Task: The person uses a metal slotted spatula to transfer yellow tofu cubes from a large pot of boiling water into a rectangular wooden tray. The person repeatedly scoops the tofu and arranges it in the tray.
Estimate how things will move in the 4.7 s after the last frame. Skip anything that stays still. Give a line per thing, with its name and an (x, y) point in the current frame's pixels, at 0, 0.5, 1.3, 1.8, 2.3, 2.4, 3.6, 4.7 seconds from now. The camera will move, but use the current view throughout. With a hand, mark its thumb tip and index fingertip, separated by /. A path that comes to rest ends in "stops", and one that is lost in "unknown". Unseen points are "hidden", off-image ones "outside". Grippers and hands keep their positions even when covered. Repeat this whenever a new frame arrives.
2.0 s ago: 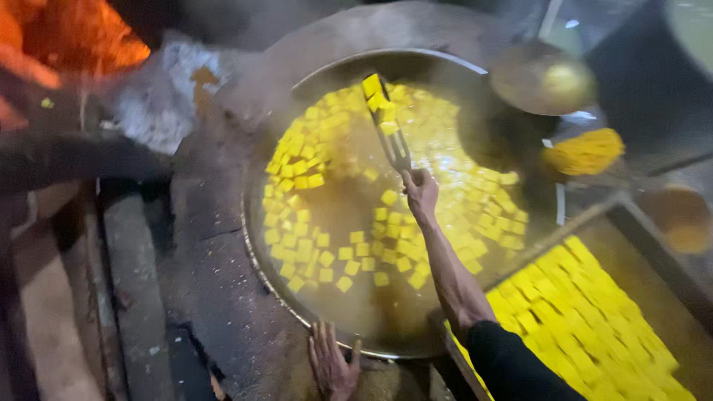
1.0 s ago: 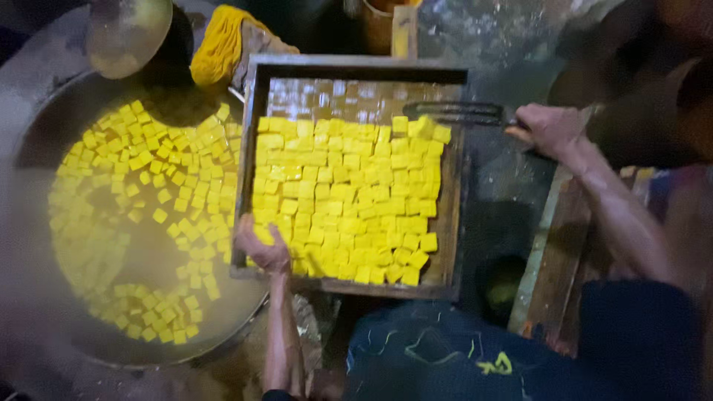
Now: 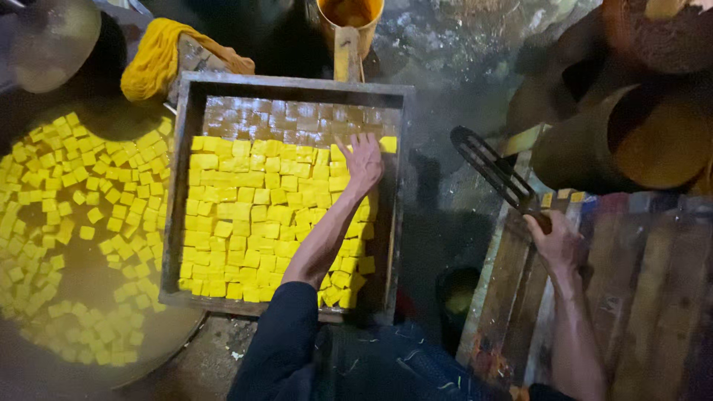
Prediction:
metal slotted spatula: (499, 176) (498, 183) (58, 254) (46, 257) (48, 239) (67, 240) (159, 178) (240, 150)
scoop of yellow tofu cubes: hidden hidden hidden (8, 258) (35, 239) (62, 241) (122, 167) (220, 148)
left hand: (375, 153)/(373, 139) (398, 138)/(380, 121) (126, 365)/(109, 373) (113, 383)/(101, 386) (109, 386)/(94, 388) (112, 382)/(97, 385) (111, 363)/(93, 366) (202, 149)/(202, 135)
right hand: (527, 218)/(544, 216) (531, 227)/(546, 224) (99, 248)/(119, 238) (68, 262)/(89, 251) (75, 246)/(92, 236) (89, 244)/(110, 236) (193, 196)/(205, 185) (272, 178)/(275, 170)

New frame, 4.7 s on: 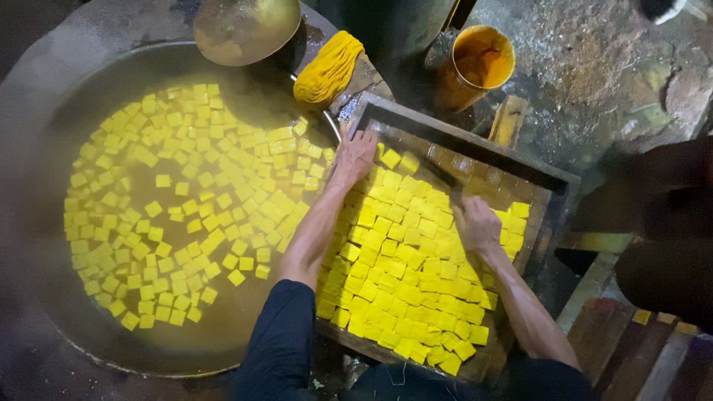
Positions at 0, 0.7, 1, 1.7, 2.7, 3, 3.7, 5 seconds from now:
metal slotted spatula: (429, 169) (260, 142) (188, 238) (113, 254) (144, 210) (340, 188) (451, 189) (186, 251)
scoop of yellow tofu cubes: hidden hidden hidden (85, 236) (126, 198) (330, 175) (411, 187) hidden
left hand: (372, 152)/(374, 139) (194, 352)/(170, 349) (200, 360)/(179, 358) (192, 376)/(173, 373) (222, 352)/(198, 347) (307, 294)/(289, 276) (315, 289)/(293, 272) (220, 345)/(195, 342)
right hand: (454, 208)/(461, 201) (318, 207)/(320, 197) (219, 240)/(237, 232) (156, 267)/(168, 263) (195, 219)/(206, 216) (373, 210)/(383, 204) (478, 230)/(488, 226) (220, 252)/(238, 237)

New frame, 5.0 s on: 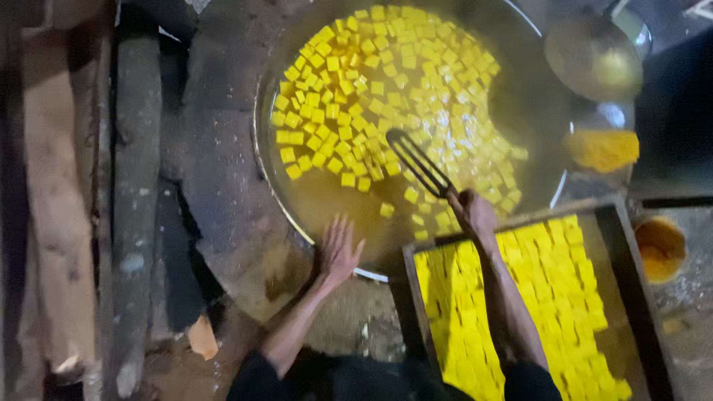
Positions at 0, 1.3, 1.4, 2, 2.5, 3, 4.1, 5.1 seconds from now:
metal slotted spatula: (424, 167) (434, 128) (433, 126) (485, 177) outside outside outside (570, 323)
scoop of yellow tofu cubes: hidden (421, 117) (420, 113) (473, 141) (616, 392) outside (607, 393) hidden
left hand: (362, 242)/(350, 220) (335, 252)/(323, 232) (337, 252)/(325, 231) (403, 277)/(403, 250) (437, 338)/(445, 310) (474, 346)/(478, 325) (593, 389)/(603, 388) (420, 259)/(410, 245)
right hand: (448, 195)/(461, 200) (447, 148)/(458, 156) (446, 143)/(455, 149) (495, 224)/(496, 224) outside outside outside (561, 374)/(557, 376)

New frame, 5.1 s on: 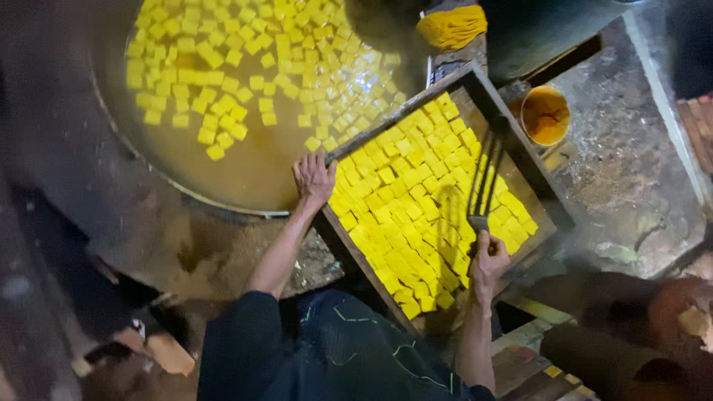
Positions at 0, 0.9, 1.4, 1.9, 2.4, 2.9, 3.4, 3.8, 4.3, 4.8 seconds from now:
metal slotted spatula: (485, 184) (305, 74) (331, 63) (312, 12) (293, 4) (292, 45) (243, 11) (297, 29) (487, 150) (503, 141)
scoop of yellow tofu cubes: hidden hidden hidden hidden outside (288, 43) outside (292, 10) (487, 125) (482, 132)
left hand: (336, 165)/(323, 153) (348, 174)/(336, 167) (346, 182)/(336, 159) (346, 168)/(332, 144) (351, 171)/(340, 146) (349, 165)/(341, 143) (342, 167)/(336, 150) (351, 161)/(344, 135) (371, 219)/(371, 188) (375, 219)/(374, 189)
right hand: (484, 232)/(482, 237) (323, 95)/(335, 114) (339, 81)/(348, 99) (318, 30)/(331, 39) (306, 42)/(314, 56) (307, 62)/(321, 65) (269, 33)/(279, 41) (320, 57)/(322, 67) (496, 184)/(502, 188) (501, 183)/(512, 184)

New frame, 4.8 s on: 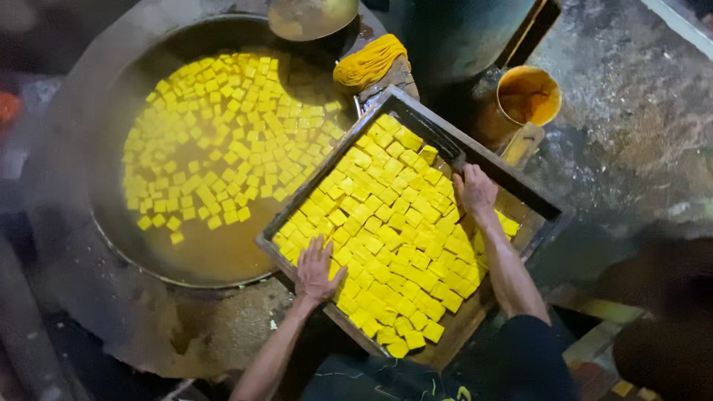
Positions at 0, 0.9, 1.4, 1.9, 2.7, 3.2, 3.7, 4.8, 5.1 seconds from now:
metal slotted spatula: (432, 136) (478, 165) (458, 151) (415, 156) (209, 168) (198, 199) (188, 165) (456, 190) (482, 197)
scoop of yellow tofu cubes: hidden hidden hidden hidden hidden (187, 196) (169, 155) (444, 176) (471, 184)
left hand: (345, 268)/(330, 241) (422, 145)/(428, 134) (386, 180)/(381, 161) (283, 233)/(265, 220) (294, 243)/(276, 225) (296, 249)/(281, 231) (297, 253)/(287, 237) (354, 293)/(344, 264) (354, 292)/(345, 263)
right hand: (453, 175)/(464, 170) (499, 201)/(508, 196) (493, 188)/(501, 182) (416, 163)/(425, 159) (218, 162)/(234, 157) (220, 199)/(234, 198) (199, 182)/(213, 179) (485, 221)/(498, 218) (513, 235)/(526, 229)

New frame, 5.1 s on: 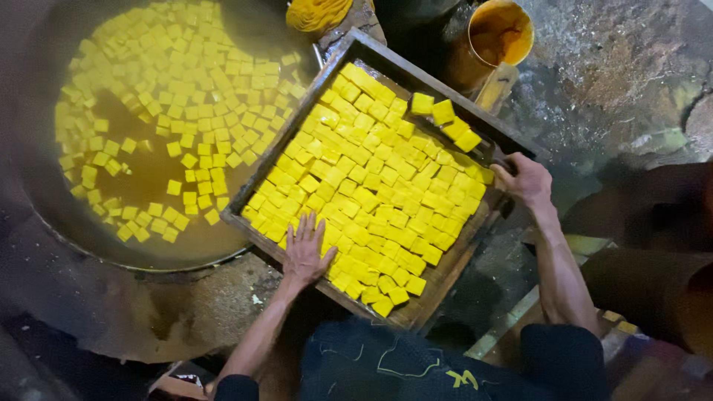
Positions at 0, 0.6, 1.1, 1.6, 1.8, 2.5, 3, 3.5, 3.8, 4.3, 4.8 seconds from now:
metal slotted spatula: (459, 134) (490, 141) (457, 119) (180, 165) (183, 170) (123, 154) (434, 135) (561, 170) (582, 164) (624, 248) (596, 224)
scoop of yellow tofu cubes: hidden hidden hidden hidden hidden (137, 136) (410, 93) (505, 153) (505, 153) (516, 145) hidden
left hand: (334, 249)/(320, 220) (435, 122)/(435, 101) (353, 198)/(344, 180) (263, 204)/(253, 200) (265, 220)/(246, 206) (282, 216)/(276, 210) (291, 207)/(272, 200) (360, 194)/(349, 180) (505, 161)/(509, 146) (529, 143)/(528, 133) (430, 221)/(426, 204)
right hand: (493, 170)/(505, 163) (515, 168)/(524, 164) (497, 146)/(502, 139) (217, 167)/(236, 163) (205, 174)/(222, 165) (168, 164)/(180, 163) (460, 174)/(466, 174) (591, 211)/(607, 210) (603, 215)/(616, 213) (628, 301)/(628, 306) (603, 277)/(600, 282)

